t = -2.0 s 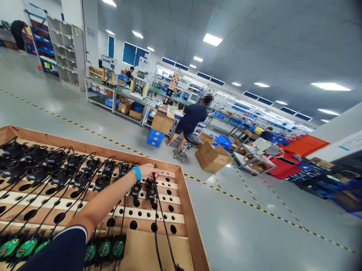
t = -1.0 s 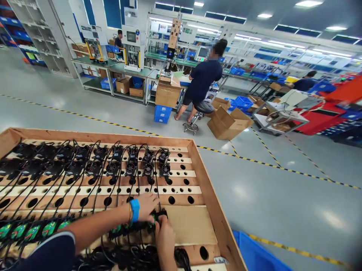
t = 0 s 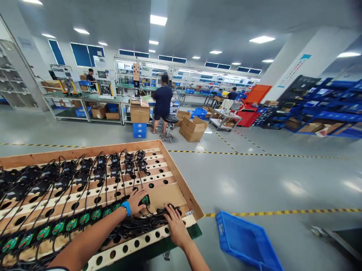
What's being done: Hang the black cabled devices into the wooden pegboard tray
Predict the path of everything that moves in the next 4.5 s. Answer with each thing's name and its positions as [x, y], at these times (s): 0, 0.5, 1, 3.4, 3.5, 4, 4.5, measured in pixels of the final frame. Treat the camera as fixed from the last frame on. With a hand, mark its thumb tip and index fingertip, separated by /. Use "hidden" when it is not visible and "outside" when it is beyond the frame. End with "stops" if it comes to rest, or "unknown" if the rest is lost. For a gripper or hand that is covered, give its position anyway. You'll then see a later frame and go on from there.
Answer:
left hand: [144, 207]/[149, 192] [146, 203]/[144, 191] [147, 206]/[146, 194] [119, 216]/[120, 201] [112, 221]/[113, 206] [121, 219]/[120, 202] [121, 220]/[121, 201]
right hand: [172, 227]/[162, 214] [148, 195]/[149, 195] [146, 197]/[149, 196] [128, 196]/[132, 192] [118, 202]/[121, 200] [121, 204]/[121, 203] [122, 202]/[121, 202]

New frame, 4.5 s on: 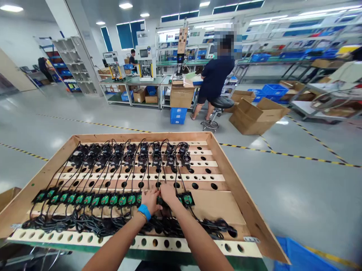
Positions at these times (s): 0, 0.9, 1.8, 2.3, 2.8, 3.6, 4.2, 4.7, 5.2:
left hand: [161, 211]/[161, 192] [148, 208]/[147, 190] [141, 209]/[143, 191] [132, 211]/[136, 193] [126, 212]/[125, 192] [121, 211]/[124, 200] [98, 213]/[104, 195] [102, 211]/[107, 196] [106, 209]/[110, 196]
right hand: [162, 194]/[161, 193] [154, 194]/[156, 190] [144, 198]/[145, 192] [138, 194]/[140, 192] [136, 197]/[137, 194] [133, 212]/[131, 203] [112, 208]/[112, 194] [113, 209]/[114, 198] [115, 198]/[118, 201]

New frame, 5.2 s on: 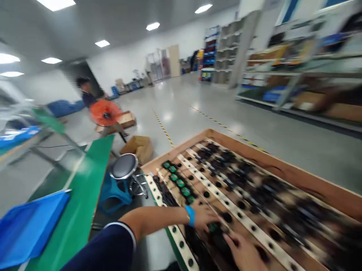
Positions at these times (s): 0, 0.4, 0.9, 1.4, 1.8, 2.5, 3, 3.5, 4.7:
left hand: [213, 236]/[221, 223] [205, 233]/[222, 218] [213, 246]/[229, 238] [186, 205]/[199, 193] [195, 208]/[203, 200] [181, 192]/[190, 183] [180, 191]/[190, 184] [182, 192]/[189, 186] [174, 171]/[178, 171]
right hand: [227, 234]/[227, 240] [221, 240]/[226, 233] [223, 256]/[220, 239] [212, 227]/[214, 216] [204, 220]/[208, 206] [188, 198]/[194, 189] [187, 197]/[193, 188] [187, 197]/[190, 191] [175, 181]/[177, 178]

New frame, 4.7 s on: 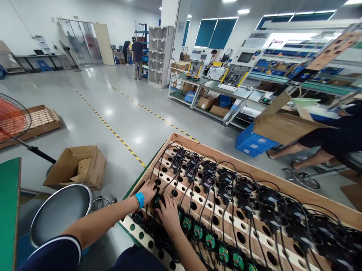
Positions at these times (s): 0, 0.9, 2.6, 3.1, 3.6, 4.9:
left hand: [152, 193]/[156, 190] [138, 217]/[142, 198] outside outside unknown
right hand: [158, 207]/[159, 200] [149, 194]/[153, 184] unknown

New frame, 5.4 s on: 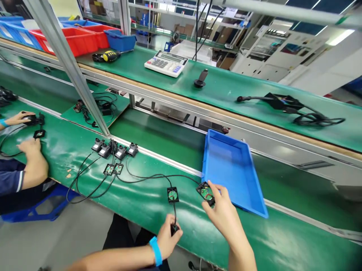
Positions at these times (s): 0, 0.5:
black cabled device with green circuit board: [206, 193] [183, 196]
black cabled device with green circuit board: [173, 195] [168, 211]
left hand: [180, 232]/[178, 224] [159, 248]/[163, 245]
right hand: [206, 199]/[208, 183] [172, 220]/[169, 204]

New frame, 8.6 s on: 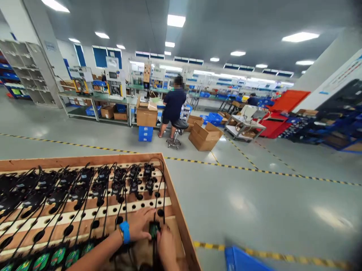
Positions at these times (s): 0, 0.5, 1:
left hand: [150, 233]/[155, 210] [154, 244]/[158, 218] [168, 250]/[170, 231]
right hand: [161, 231]/[159, 229] [170, 251]/[168, 238] outside

